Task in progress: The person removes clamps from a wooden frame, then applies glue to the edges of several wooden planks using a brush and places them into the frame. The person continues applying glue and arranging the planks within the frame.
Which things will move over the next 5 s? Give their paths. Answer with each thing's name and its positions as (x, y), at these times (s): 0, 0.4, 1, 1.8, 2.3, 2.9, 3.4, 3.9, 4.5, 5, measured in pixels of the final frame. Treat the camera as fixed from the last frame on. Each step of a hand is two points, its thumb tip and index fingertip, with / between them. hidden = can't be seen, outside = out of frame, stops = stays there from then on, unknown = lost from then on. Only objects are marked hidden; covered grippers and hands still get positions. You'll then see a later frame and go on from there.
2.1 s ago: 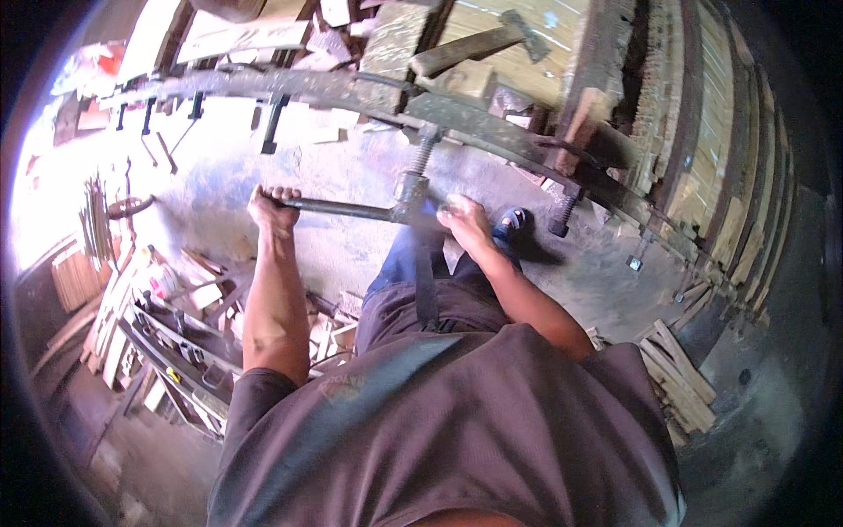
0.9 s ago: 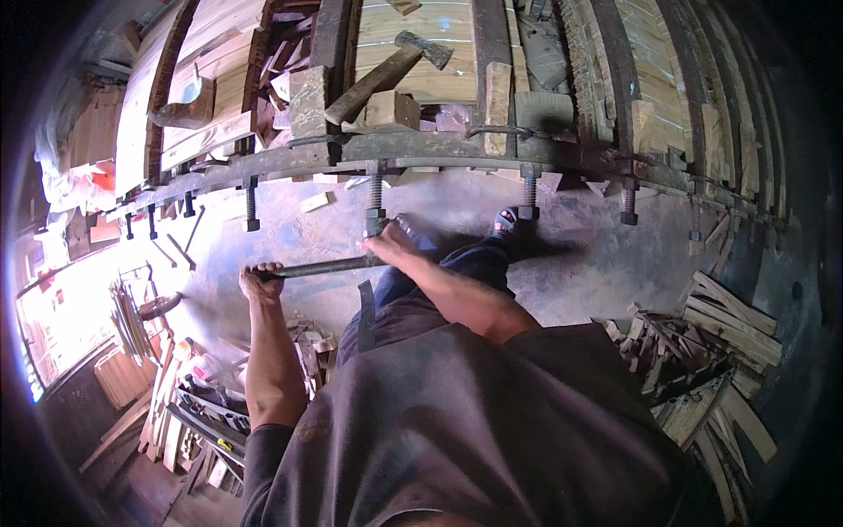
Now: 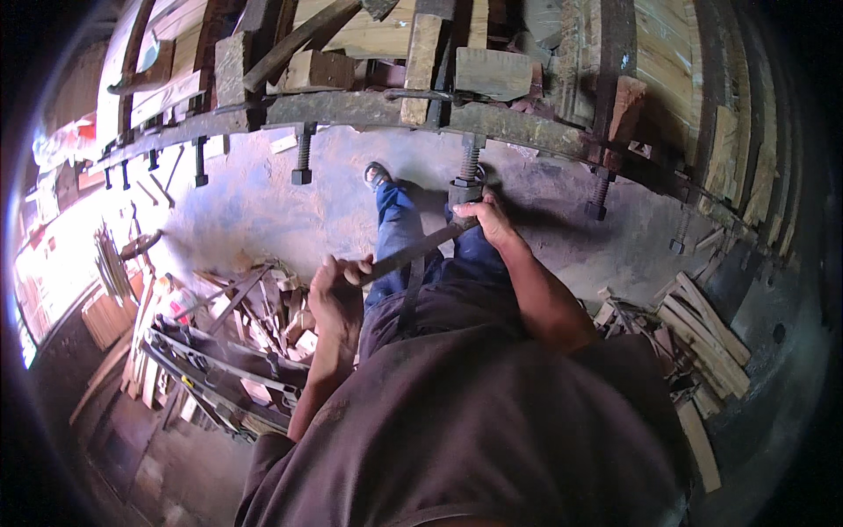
metal T-handle socket wrench: (419, 248) (414, 247) (425, 228) (431, 232) (327, 260) (274, 227) (280, 218) (274, 222) (283, 227) (331, 189)
left hand: (324, 259)/(343, 272) (331, 249)/(354, 275) (317, 220)/(342, 238) (329, 230)/(353, 257) (230, 242)/(243, 264) (204, 232)/(208, 236) (201, 215)/(210, 218) (183, 226)/(192, 227) (207, 227)/(210, 230) (252, 170)/(257, 172)
right hand: (458, 209)/(457, 193) (445, 223)/(455, 183) (371, 255)/(367, 237) (473, 187)/(479, 175) (383, 224)/(387, 220) (317, 190)/(324, 185) (315, 193)/(326, 185) (326, 223)/(335, 205) (339, 234)/(349, 215) (409, 208)/(421, 196)

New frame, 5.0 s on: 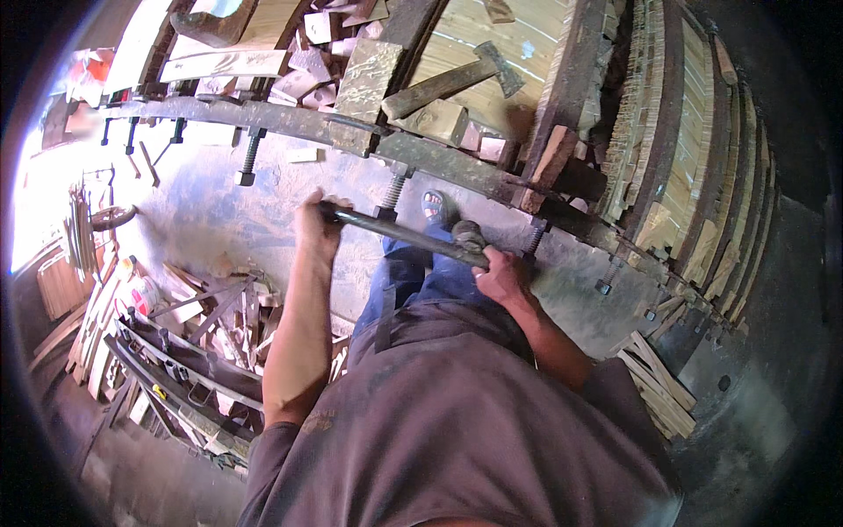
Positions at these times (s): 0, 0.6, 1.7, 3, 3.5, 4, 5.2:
metal T-handle socket wrench: (408, 236) (443, 233) (451, 280) (449, 273) (458, 277) (448, 298) (357, 267)
left hand: (319, 190)/(326, 194) (354, 169)/(364, 181) (392, 251)/(388, 264) (337, 238)/(350, 245) (338, 249)/(353, 261) (361, 273)/(375, 282) (314, 298)/(316, 311)
right hand: (474, 268)/(485, 259) (498, 273)/(505, 269) (512, 286)/(515, 278) (522, 295)/(523, 282) (520, 276)/(523, 258) (498, 287)/(493, 279) (397, 230)/(394, 233)

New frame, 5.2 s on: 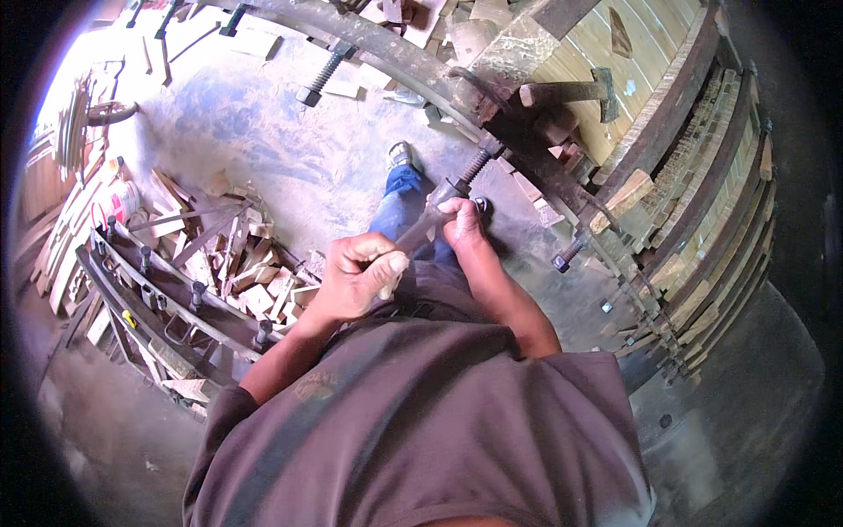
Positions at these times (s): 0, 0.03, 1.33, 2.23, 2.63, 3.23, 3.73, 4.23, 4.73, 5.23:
metal T-handle socket wrench: (419, 233) (418, 234) (480, 240) (452, 247) (497, 265) (527, 217) (534, 204) stops
left hand: (407, 268)/(400, 281) (415, 266)/(407, 279) (436, 246)/(446, 231) (449, 230)/(455, 253) (484, 265)/(482, 245) (516, 246)/(520, 228) (323, 277)/(319, 271) (284, 238)/(284, 230) (468, 26)/(470, 12) (577, 19)/outside
right hand: (449, 201)/(444, 203) (448, 200)/(443, 201) (438, 272)/(426, 254) (444, 301)/(452, 305) (604, 295)/(589, 300) (553, 259)/(560, 251) (548, 242)/(556, 226) (563, 142)/(575, 138) (577, 76)/(571, 81) unknown

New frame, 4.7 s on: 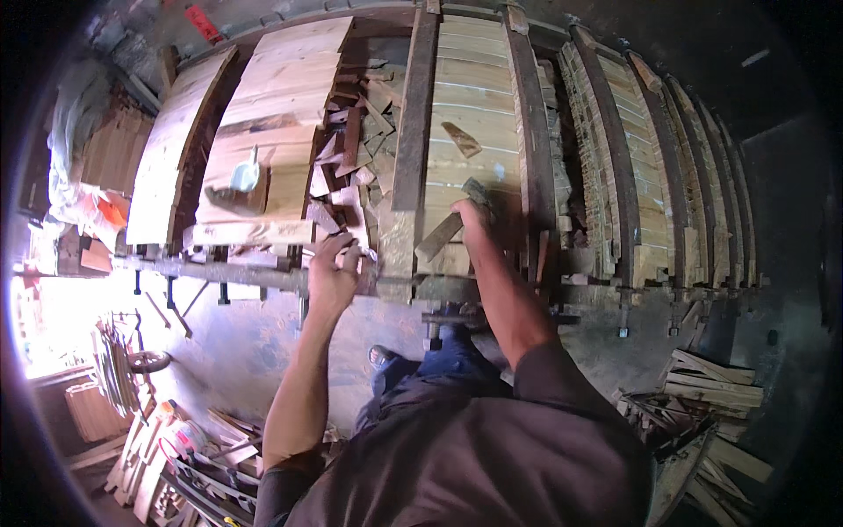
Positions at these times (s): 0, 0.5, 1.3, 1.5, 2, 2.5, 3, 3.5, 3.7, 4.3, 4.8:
wooden-handled hatchet: (454, 221) outside (490, 4) (483, 27) (501, 73) (500, 152) (495, 215) (474, 222) stops
left hand: (353, 250)/(349, 238) (424, 161)/(387, 145) (422, 171)/(385, 161) (425, 173)/(388, 162) (423, 162)/(389, 148) (419, 156)/(389, 147) (308, 309)/(307, 310) (296, 388)/(291, 378) (244, 412)/(239, 406) (284, 435)/(279, 431) (224, 393)/(219, 387)
right hand: (456, 201)/(459, 206) (544, 12)/(565, 18) (477, 25)/(489, 27) (483, 40)/(489, 43) (491, 105)/(505, 102) (506, 187)/(519, 179) (492, 210)/(492, 220) (452, 290)/(460, 272) (347, 307)/(344, 287) (289, 246)/(289, 234) (325, 234)/(334, 233)

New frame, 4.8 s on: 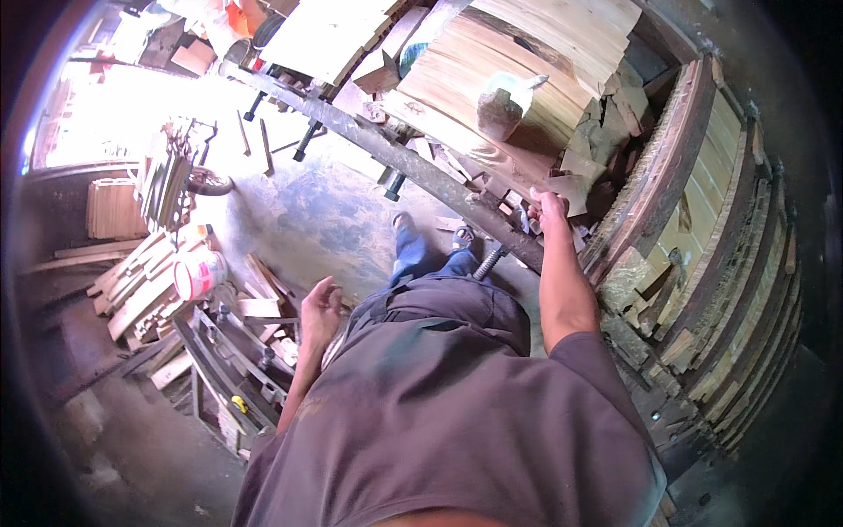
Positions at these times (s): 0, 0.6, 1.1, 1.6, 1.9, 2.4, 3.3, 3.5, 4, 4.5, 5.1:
cut plastic glue jug with brush: (503, 107) (503, 107) (503, 107) (524, 69) hidden hidden hidden hidden (546, 34) stops
wooden plank with arched grain: (468, 142) (468, 142) (460, 143) (455, 139) (464, 152) (455, 145) (457, 129) (450, 135) (385, 64) (322, 82) (328, 68)
plain wooden plank: (474, 125) (474, 125) (474, 125) (474, 125) (474, 125) (466, 123) (459, 116) (454, 116) (382, 26) (299, 53) (312, 41)
left hand: (339, 294)/(332, 280) (364, 136)/(362, 139) (407, 95)/(402, 92) (412, 89)/(416, 90) (412, 96)/(417, 96) (416, 87)/(417, 98) (375, 87)/(386, 90) (367, 96)/(384, 92) (295, 94)/(307, 52) (260, 139)/(266, 103) (280, 121)/(289, 85)
right hand: (529, 190)/(535, 194) (527, 191)/(535, 192) (540, 189)/(560, 185) (506, 78)/(520, 67) (548, 43)/(563, 30) (552, 184)/(555, 187) (553, 187)/(552, 186) (544, 195)/(549, 186) (552, 136)/(591, 87) (442, 66)/(472, 7) (457, 57)/outside

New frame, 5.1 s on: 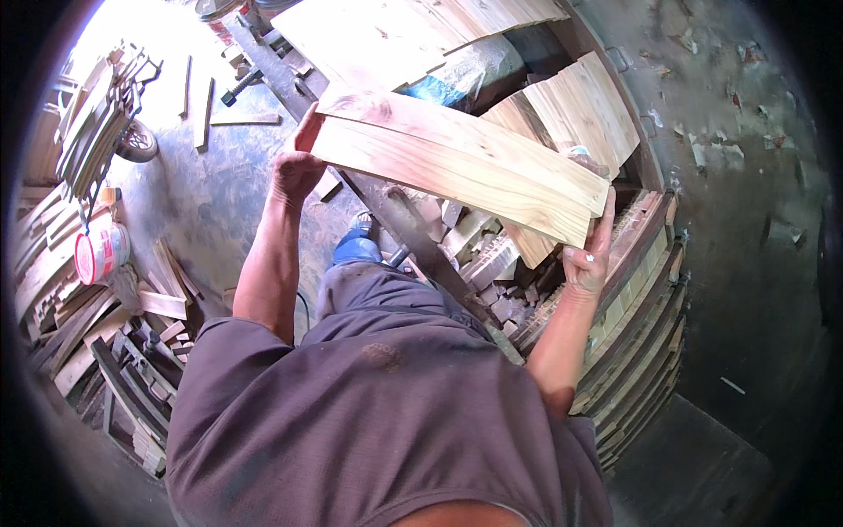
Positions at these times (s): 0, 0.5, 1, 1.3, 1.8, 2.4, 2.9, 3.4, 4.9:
wooden plank with arched grain: (454, 178) (488, 205) (463, 234) (450, 236) (460, 246) stops
plain wooden plank: (465, 140) (500, 183) (489, 219) (488, 223) (488, 223) (488, 223) (488, 223) (488, 223) hidden
left hand: (310, 161)/(326, 105) (392, 141)/(405, 119) (435, 154)/(416, 149) (393, 155)/(389, 145) (412, 157)/(397, 150) (437, 147)/(426, 135) (474, 132)/(469, 108) (534, 96)/(526, 74) (533, 127)/(539, 108)
right hand: (573, 252)/(605, 186) (552, 290)/(561, 258) (516, 280)/(495, 297) (498, 290)/(494, 289) (507, 291)/(506, 295) (521, 274)/(518, 275) (543, 251)/(544, 251) (608, 195)/(609, 198) (609, 171)/(602, 175)

